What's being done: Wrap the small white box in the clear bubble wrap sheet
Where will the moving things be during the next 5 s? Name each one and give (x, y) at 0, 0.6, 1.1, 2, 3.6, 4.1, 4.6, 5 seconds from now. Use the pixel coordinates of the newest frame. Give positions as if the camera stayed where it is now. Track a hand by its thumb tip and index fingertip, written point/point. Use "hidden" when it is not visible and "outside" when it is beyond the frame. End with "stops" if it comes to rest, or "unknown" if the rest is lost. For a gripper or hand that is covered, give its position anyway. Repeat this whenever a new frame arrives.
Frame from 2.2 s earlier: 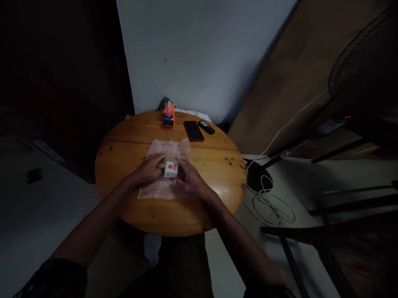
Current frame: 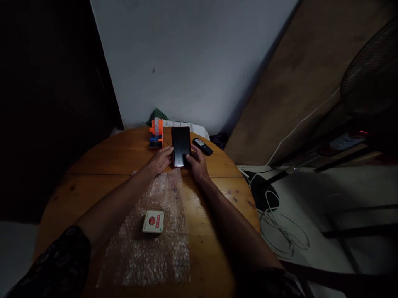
small white box with red logo: (154, 222) (154, 222) (154, 222) (154, 222) (154, 222) (154, 222) (149, 217) (148, 216)
smartphone in red case: (181, 147) (181, 147) (181, 147) (182, 146) (191, 158) stops
left hand: (177, 147)/(176, 148) (177, 148)/(176, 150) (176, 147)/(176, 148) (177, 147)/(176, 149) (176, 147)/(179, 146) (136, 219)/(141, 193) (134, 233)/(141, 194) (133, 233)/(140, 194)
right hand: (186, 155)/(188, 146) (183, 156)/(188, 146) (189, 152)/(189, 146) (193, 153)/(190, 146) (165, 197)/(159, 197) (158, 205)/(155, 202) (155, 224)/(144, 207) (153, 223)/(146, 204)

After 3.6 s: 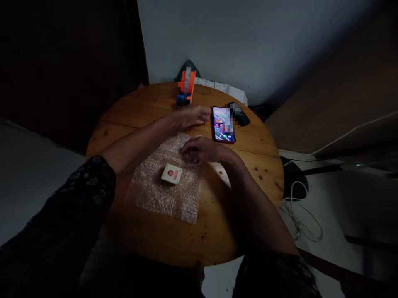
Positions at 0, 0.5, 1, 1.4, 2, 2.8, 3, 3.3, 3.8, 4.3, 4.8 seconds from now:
clear bubble wrap sheet: (168, 180) (168, 180) (168, 180) (168, 180) (163, 178) (173, 167) (173, 166) (174, 167) (174, 170) (173, 168) (169, 164)
left hand: (208, 109)/(211, 109) (158, 171)/(165, 150) (156, 181)/(164, 152) (155, 181)/(164, 151) (153, 215)/(158, 189) (167, 172)/(167, 174) (166, 170)/(165, 171) (166, 171)/(164, 172) (164, 172)/(165, 172) (165, 168)/(167, 164) (152, 168)/(153, 150)
right hand: (187, 159)/(181, 158) (179, 164)/(177, 161) (175, 179)/(166, 163) (173, 177)/(168, 162) (171, 179)/(166, 160) (182, 171)/(175, 166) (178, 179)/(180, 169) (173, 174)/(181, 172) (174, 176)/(181, 173) (180, 169)/(176, 165) (171, 182)/(166, 176)

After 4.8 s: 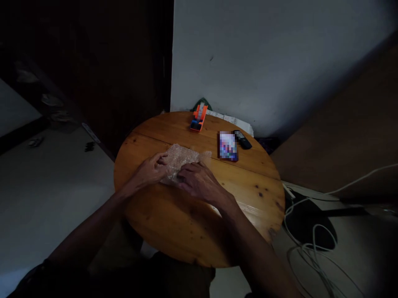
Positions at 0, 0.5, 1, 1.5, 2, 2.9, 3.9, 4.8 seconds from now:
clear bubble wrap sheet: (182, 166) (179, 164) (179, 163) (181, 163) (188, 162) (193, 172) (192, 171) (187, 167)
left hand: (167, 169)/(170, 156) (159, 168)/(158, 159) (165, 172)/(165, 165) (171, 170)/(170, 167) (172, 186)/(178, 182) (177, 181)/(182, 184) (179, 182)/(182, 185) (178, 182)/(186, 180)
right hand: (180, 183)/(176, 178) (176, 183)/(173, 177) (176, 182)/(174, 177) (178, 182)/(174, 176) (185, 185)/(178, 165) (205, 179)/(209, 180) (198, 181)/(202, 183) (188, 174)/(196, 161)

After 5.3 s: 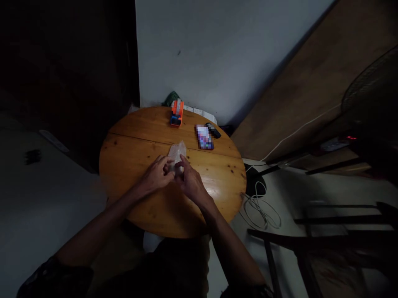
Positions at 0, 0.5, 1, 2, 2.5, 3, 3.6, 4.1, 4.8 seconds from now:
small white box with red logo: (176, 170) (178, 174) (178, 173) (177, 173) (176, 175) (174, 179) (175, 183) (175, 180) (176, 176)
clear bubble wrap sheet: (177, 161) (178, 162) (177, 163) (179, 162) (177, 173) (174, 178) (175, 179) (175, 176) (176, 173)
left hand: (171, 173)/(175, 162) (175, 171)/(175, 172) (176, 171)/(183, 168) (174, 172)/(179, 169) (173, 172)/(175, 158) (167, 182)/(172, 174) (173, 174)/(170, 174) (176, 172)/(169, 155) (174, 169)/(169, 154)
right hand: (177, 177)/(177, 154) (189, 167)/(188, 151) (187, 161)/(185, 152) (180, 158)/(183, 157) (181, 178)/(179, 177) (181, 186)/(174, 178) (178, 174)/(179, 176) (178, 169)/(176, 169) (178, 158)/(180, 165)

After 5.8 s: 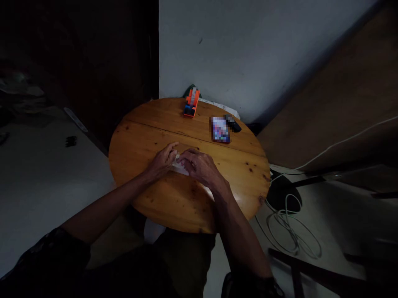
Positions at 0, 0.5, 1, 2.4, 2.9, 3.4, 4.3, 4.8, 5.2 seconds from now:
left hand: (176, 151)/(179, 144) (180, 160)/(179, 144) (180, 163)/(180, 144) (178, 157)/(179, 156) (176, 158)/(179, 155) (176, 158)/(179, 155) (173, 158)/(177, 149) stops
right hand: (185, 161)/(176, 162) (187, 164)/(177, 164) (183, 170)/(181, 163) (183, 165)/(181, 153) (185, 162)/(182, 158) (184, 161)/(181, 158) (183, 160)/(181, 155) (183, 158)/(183, 152) (190, 150)/(187, 152)

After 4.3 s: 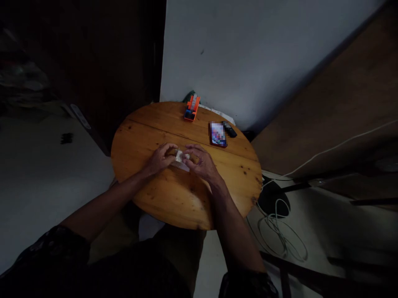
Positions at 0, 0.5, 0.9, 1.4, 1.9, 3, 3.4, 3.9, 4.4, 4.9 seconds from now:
small white box with red logo: (181, 160) (182, 159) (182, 159) (180, 164) (181, 162) (177, 169) (179, 164) stops
clear bubble wrap sheet: (182, 161) (182, 160) (183, 160) (183, 163) (182, 158) (183, 158) (185, 155) (182, 155) (183, 157) (174, 165)
left hand: (174, 158)/(178, 149) (175, 158)/(178, 149) (176, 158)/(178, 149) (184, 169)/(183, 144) (183, 169)/(180, 141) (175, 152)/(178, 146) (177, 156)/(175, 145) (161, 150)/(162, 144) (171, 160)/(177, 143) (161, 200)/(167, 205)
right hand: (183, 160)/(181, 155) (184, 158)/(184, 152) (191, 151)/(187, 153) (200, 145)/(198, 147) (190, 151)/(192, 146) (194, 150)/(194, 146) (199, 148)/(199, 145) (204, 154)/(204, 147) stops

